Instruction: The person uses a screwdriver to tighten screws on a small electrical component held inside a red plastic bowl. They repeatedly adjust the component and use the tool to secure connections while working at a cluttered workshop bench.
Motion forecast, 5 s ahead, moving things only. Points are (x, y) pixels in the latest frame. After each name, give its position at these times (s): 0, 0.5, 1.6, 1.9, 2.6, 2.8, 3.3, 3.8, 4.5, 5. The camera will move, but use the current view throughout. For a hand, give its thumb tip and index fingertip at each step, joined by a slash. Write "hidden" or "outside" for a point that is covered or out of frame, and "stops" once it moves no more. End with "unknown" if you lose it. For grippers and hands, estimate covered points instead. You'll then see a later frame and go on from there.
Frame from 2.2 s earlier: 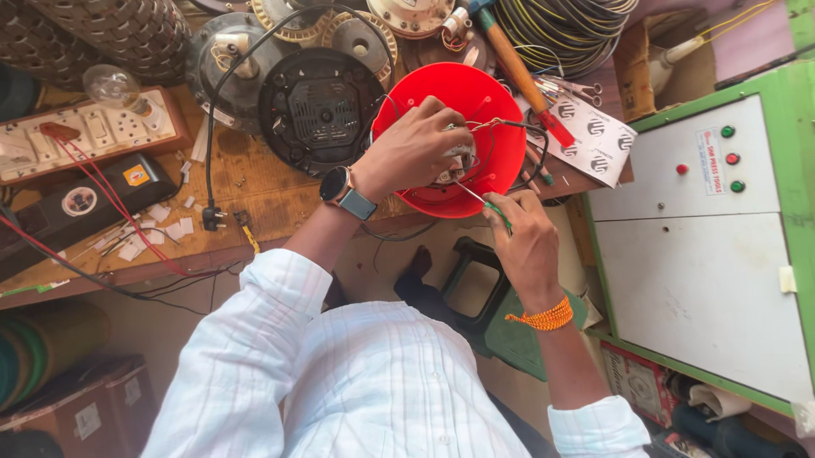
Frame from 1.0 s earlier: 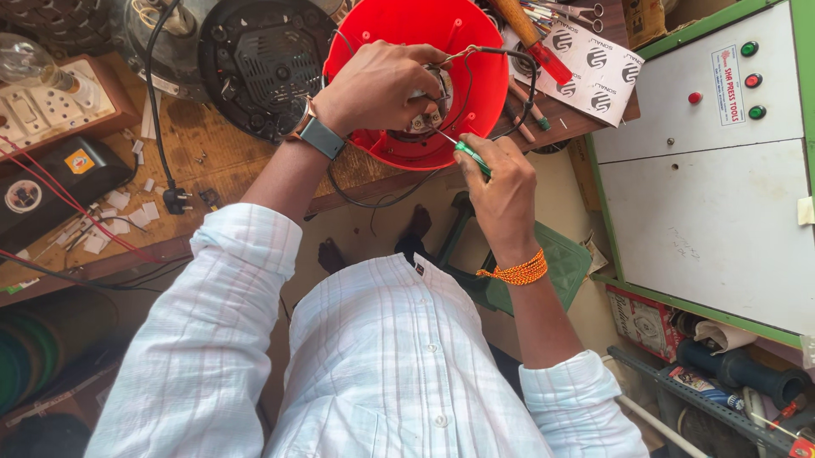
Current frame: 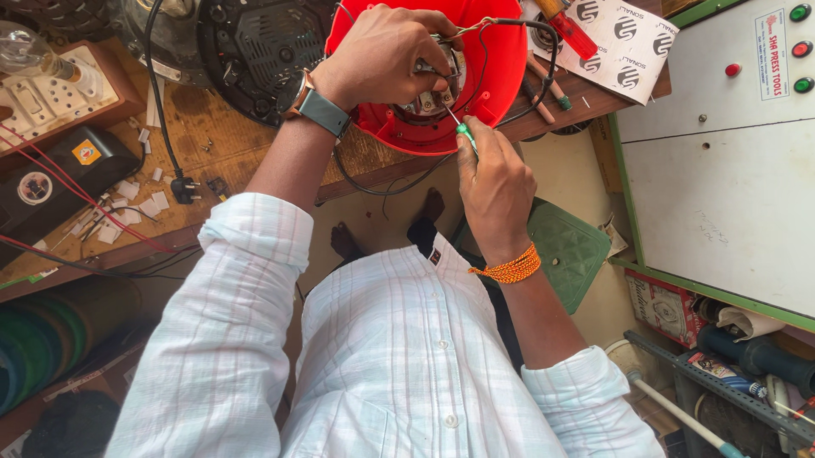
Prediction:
green-handled screwdriver: (463, 130) (459, 132) (476, 128) (465, 122) (465, 128) (464, 128) (464, 120) (468, 94) (467, 111) (465, 110)
red plastic bowl housing with motor and wires: (425, 64) (429, 66) (423, 57) (422, 60) (425, 66) (425, 66) (426, 65) (414, 50) (419, 54) (418, 58)
left hand: (439, 87)/(448, 73) (438, 89)/(448, 76) (433, 87)/(439, 81) (431, 87)/(439, 82) (431, 91)/(439, 84) (433, 91)/(440, 84) (430, 88)/(443, 84) (421, 87)/(433, 82) stops
right hand: (462, 138)/(471, 120) (452, 139)/(467, 115) (472, 137)/(475, 107) (466, 130)/(466, 106) (465, 134)/(467, 113) (462, 136)/(468, 112) (469, 134)/(453, 103) (461, 100)/(453, 92) (468, 124)/(460, 97) (465, 127)/(457, 97)

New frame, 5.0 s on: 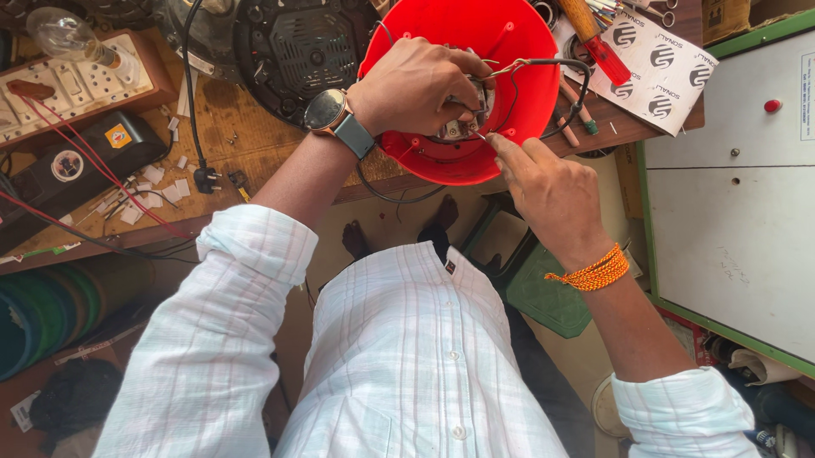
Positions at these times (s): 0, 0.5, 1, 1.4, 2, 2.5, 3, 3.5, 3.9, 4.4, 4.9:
green-handled screwdriver: (502, 148) (494, 147) (494, 137) (493, 144) (497, 140) (497, 144) (507, 125) (500, 137) (494, 138) (490, 138) (500, 136)
right hand: (499, 164)/(495, 134) (493, 156)/(491, 132) (492, 139)/(491, 133) (505, 156)/(497, 135) (495, 154)/(493, 128) (492, 152)/(483, 128) (513, 132)/(500, 126) (502, 149)/(491, 121) (494, 153)/(486, 124) (502, 159)/(481, 120) (505, 148)/(502, 127)

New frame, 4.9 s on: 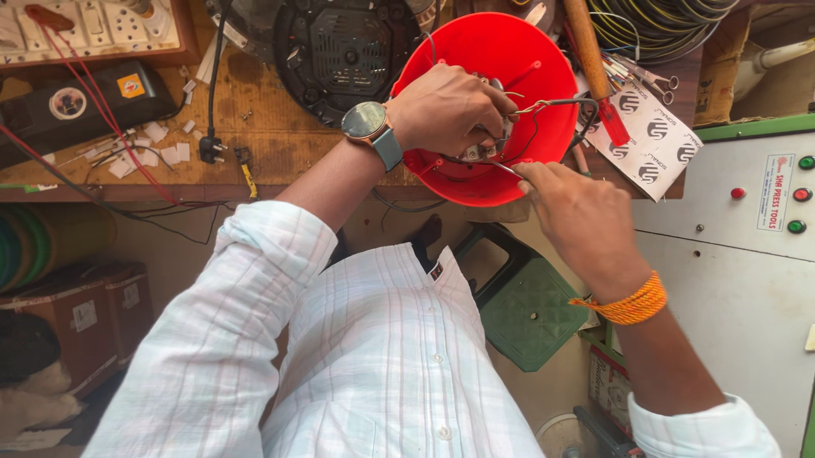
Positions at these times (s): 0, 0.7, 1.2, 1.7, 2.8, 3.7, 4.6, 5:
green-handled screwdriver: (520, 176) (515, 171) (529, 148) (522, 180) (524, 179) (521, 168) (645, 41) (512, 29)
red plastic bowl housing with motor and wires: (484, 109) (485, 111) (491, 112) (487, 115) (487, 110) (488, 112) (479, 121) (490, 127)
left hand: (481, 142)/(489, 140) (485, 148)/(491, 143) (485, 146)/(495, 147) (487, 145)/(495, 142) (487, 145)/(494, 143) (486, 141)/(496, 140) (496, 173)/(497, 148) (478, 147)/(464, 133)
right hand: (522, 188)/(522, 168) (513, 178)/(514, 162) (523, 159)/(526, 151) (521, 191)/(517, 167) (514, 188)/(516, 164) (513, 171)/(521, 176) (619, 42)/(632, 46) (486, 53)/(491, 38)

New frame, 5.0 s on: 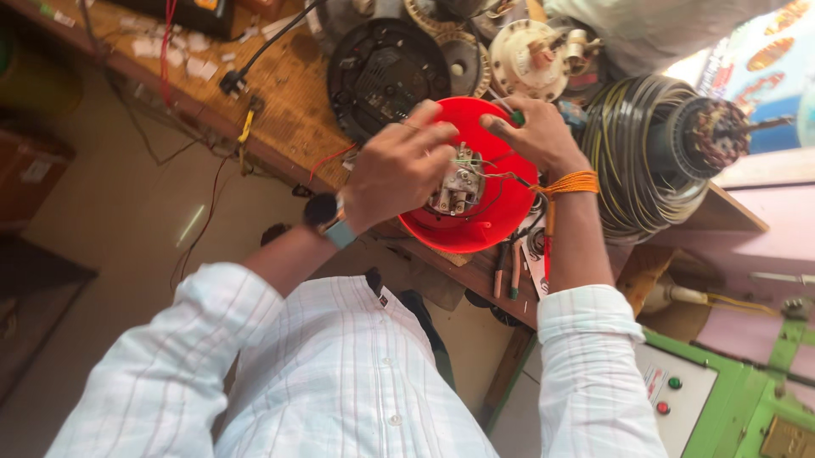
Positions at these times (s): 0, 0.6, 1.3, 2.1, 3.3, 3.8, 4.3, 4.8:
green-handled screwdriver: (513, 113) (535, 164) (547, 194) (562, 189) (506, 107) (514, 111) (573, 183) (473, 228)
red plastic bowl housing with motor and wires: (465, 176) (453, 182) (455, 190) (467, 187) (446, 161) (454, 157) (459, 149) (461, 148)
left hand: (449, 173)/(445, 156) (383, 189)/(375, 140) (404, 172)/(391, 128) (412, 167)/(424, 124) (441, 185)/(450, 178) (446, 204)/(455, 180) (447, 179)/(449, 171) (453, 173)/(458, 163)
right hand: (488, 118)/(497, 112) (528, 154)/(521, 125) (527, 169)/(525, 156) (538, 176)/(534, 157) (487, 107)/(490, 104) (487, 106)/(497, 104) (559, 182)/(566, 164) (470, 225)/(476, 215)

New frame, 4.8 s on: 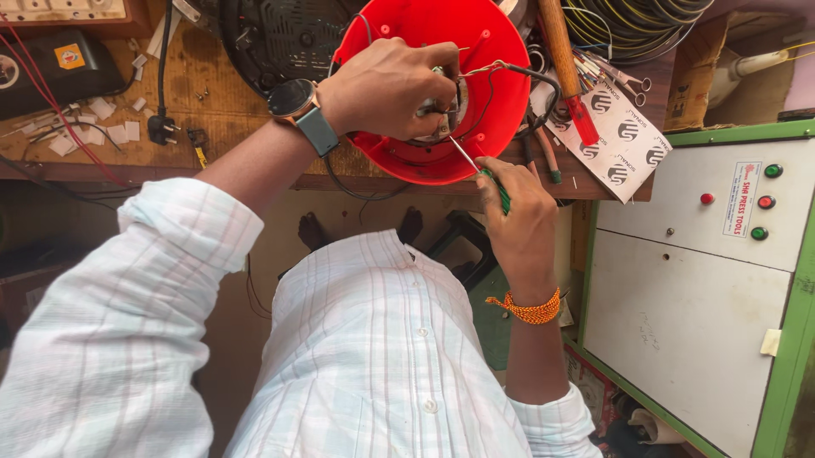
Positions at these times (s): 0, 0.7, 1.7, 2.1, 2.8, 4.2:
green-handled screwdriver: (485, 174) (476, 146) (458, 147) (460, 140) (462, 139) (469, 131)
red plastic bowl housing with motor and wires: (430, 87) (430, 90) (425, 89) (420, 84) stops
left hand: (434, 120)/(435, 106) (431, 113)/(438, 105) (435, 111)/(434, 100) (428, 113)/(433, 98) (428, 106)/(422, 92) (416, 113)/(426, 101)
right hand: (481, 174)/(482, 158) (469, 151)/(476, 136) (453, 158)/(455, 132) (466, 159)/(455, 125) (471, 158)/(454, 120) (467, 135)/(459, 118)

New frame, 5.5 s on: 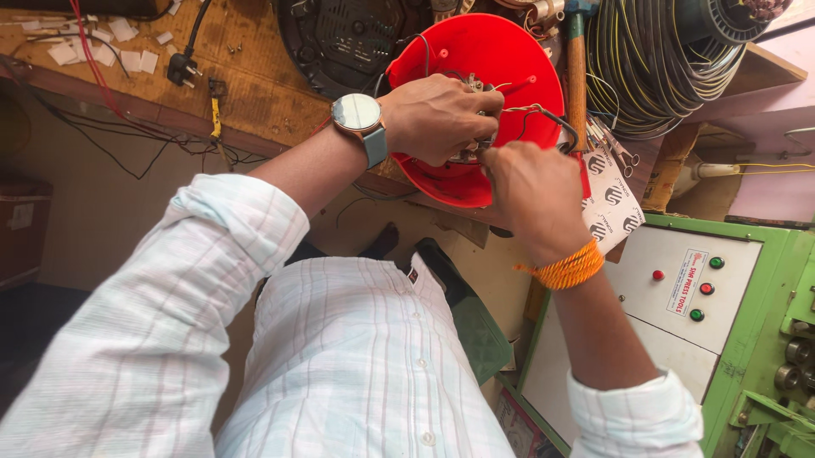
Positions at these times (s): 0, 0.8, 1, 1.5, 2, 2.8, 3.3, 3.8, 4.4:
green-handled screwdriver: (497, 158) (506, 177) (494, 180) (494, 176) (495, 168) (550, 191) (577, 187) (517, 131) (559, 100)
red plastic bowl housing with motor and wires: (474, 111) (470, 108) (470, 110) (471, 111) (474, 110) (474, 115) (472, 129) (462, 141) (468, 137)
left hand: (459, 151)/(472, 135) (455, 143)/(472, 130) (451, 144)/(472, 127) (455, 150)/(477, 128) (457, 153)/(479, 133) (456, 160)/(482, 135) (465, 163)/(460, 137) (406, 189)/(394, 173) (442, 217)/(418, 201)
right hand: (493, 170)/(493, 171) (501, 183)/(503, 160) (487, 184)/(490, 164) (487, 185)/(487, 158) (493, 174)/(489, 164) (557, 193)/(549, 182) (572, 192)/(625, 122) (506, 126)/(525, 78) (552, 92)/(573, 57)

